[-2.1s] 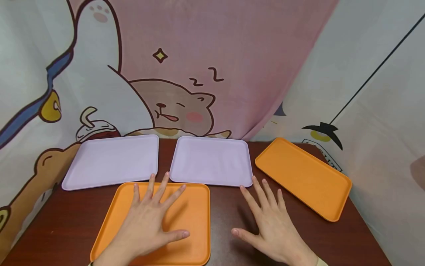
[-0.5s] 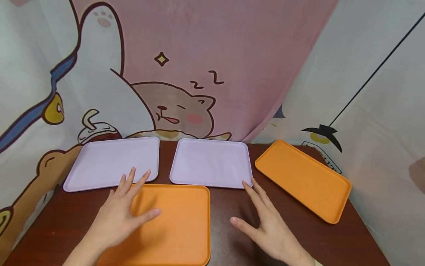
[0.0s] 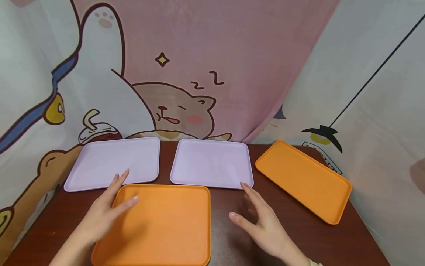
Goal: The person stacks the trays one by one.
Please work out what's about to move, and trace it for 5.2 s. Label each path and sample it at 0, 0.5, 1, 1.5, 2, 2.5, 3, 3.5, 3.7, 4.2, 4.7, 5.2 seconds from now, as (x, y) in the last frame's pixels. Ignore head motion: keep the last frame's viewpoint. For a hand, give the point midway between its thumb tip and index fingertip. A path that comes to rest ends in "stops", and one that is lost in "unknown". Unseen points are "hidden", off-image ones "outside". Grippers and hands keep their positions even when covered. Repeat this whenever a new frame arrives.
orange plastic tray: (159, 222) (159, 222) (159, 222) (159, 222) (159, 222) (158, 222) (159, 222) (161, 221) (163, 221) (172, 219) (182, 217) (191, 217)
left hand: (137, 183) (118, 182) (111, 184) (108, 189) (112, 195) (121, 206) (118, 209) (118, 207) (119, 207) (125, 205) (132, 203) (141, 202)
right hand: (240, 198) (236, 198) (229, 203) (223, 207) (219, 209) (217, 214) (217, 215) (221, 214) (224, 212) (233, 209) (245, 208) (256, 208)

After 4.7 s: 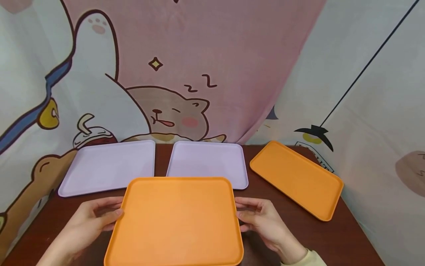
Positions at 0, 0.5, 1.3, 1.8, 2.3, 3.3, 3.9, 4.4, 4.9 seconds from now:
orange plastic tray: (177, 218) (186, 217) (199, 217) (206, 219) (206, 223) stops
left hand: (128, 206) (136, 204) (149, 203) (157, 205) (160, 207) (162, 212) stops
right hand: (239, 207) (249, 207) (261, 208) (267, 209) (266, 213) (261, 218) stops

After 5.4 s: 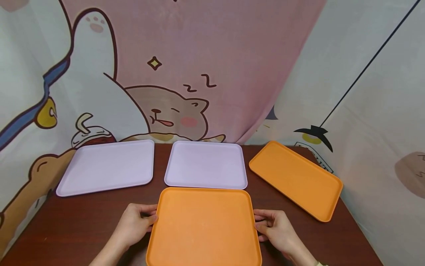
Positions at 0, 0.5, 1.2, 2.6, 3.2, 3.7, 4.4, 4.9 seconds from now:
lavender plastic tray: (206, 164) (206, 164) (206, 164) (204, 163) (206, 161) (206, 163) (208, 171) (207, 178)
left hand: (162, 213) (160, 208) (164, 172) (168, 167) (168, 167) (166, 169) (165, 175) (162, 184)
right hand: (258, 220) (261, 216) (258, 179) (248, 172) (251, 168) (255, 171) (260, 181) (262, 190)

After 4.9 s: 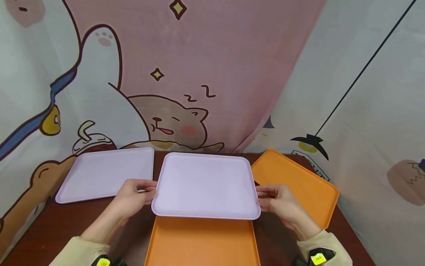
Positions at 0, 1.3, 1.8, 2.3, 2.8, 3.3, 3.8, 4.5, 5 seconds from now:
lavender plastic tray: (207, 184) (207, 208) (207, 217) (206, 221) (206, 225) (205, 228) stops
left hand: (162, 189) (159, 216) (160, 224) (159, 229) (159, 234) (158, 238) (157, 239) stops
right hand: (260, 196) (263, 220) (262, 230) (263, 235) (263, 238) (262, 242) (262, 243) (262, 244) (262, 247)

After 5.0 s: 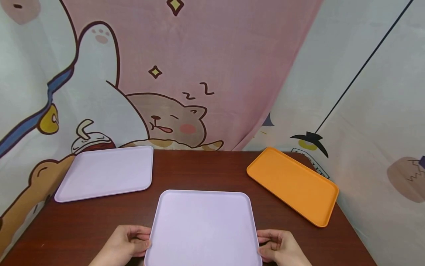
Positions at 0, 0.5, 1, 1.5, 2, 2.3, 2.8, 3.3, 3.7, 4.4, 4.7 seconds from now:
left hand: (156, 240) (155, 240) (155, 240) (154, 240) (154, 242) (154, 242) (151, 236) (132, 210) (106, 199) (70, 194) (58, 196)
right hand: (262, 245) (262, 246) (261, 246) (261, 246) (260, 246) (260, 246) (261, 237) (253, 212) (232, 198) (189, 184) (177, 181)

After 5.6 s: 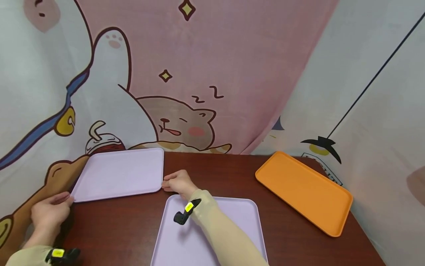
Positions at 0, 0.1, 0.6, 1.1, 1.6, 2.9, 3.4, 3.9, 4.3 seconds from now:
lavender plastic tray: (122, 174) (121, 175) (124, 175) (127, 174) (130, 175) (160, 183) (171, 185) (188, 192) (201, 195)
left hand: (72, 196) (72, 196) (74, 196) (77, 194) (83, 187) (113, 195) (123, 196) (140, 200) (151, 201)
right hand: (166, 182) (166, 183) (167, 182) (171, 182) (180, 180) (213, 182) (226, 187) (246, 198) (259, 206)

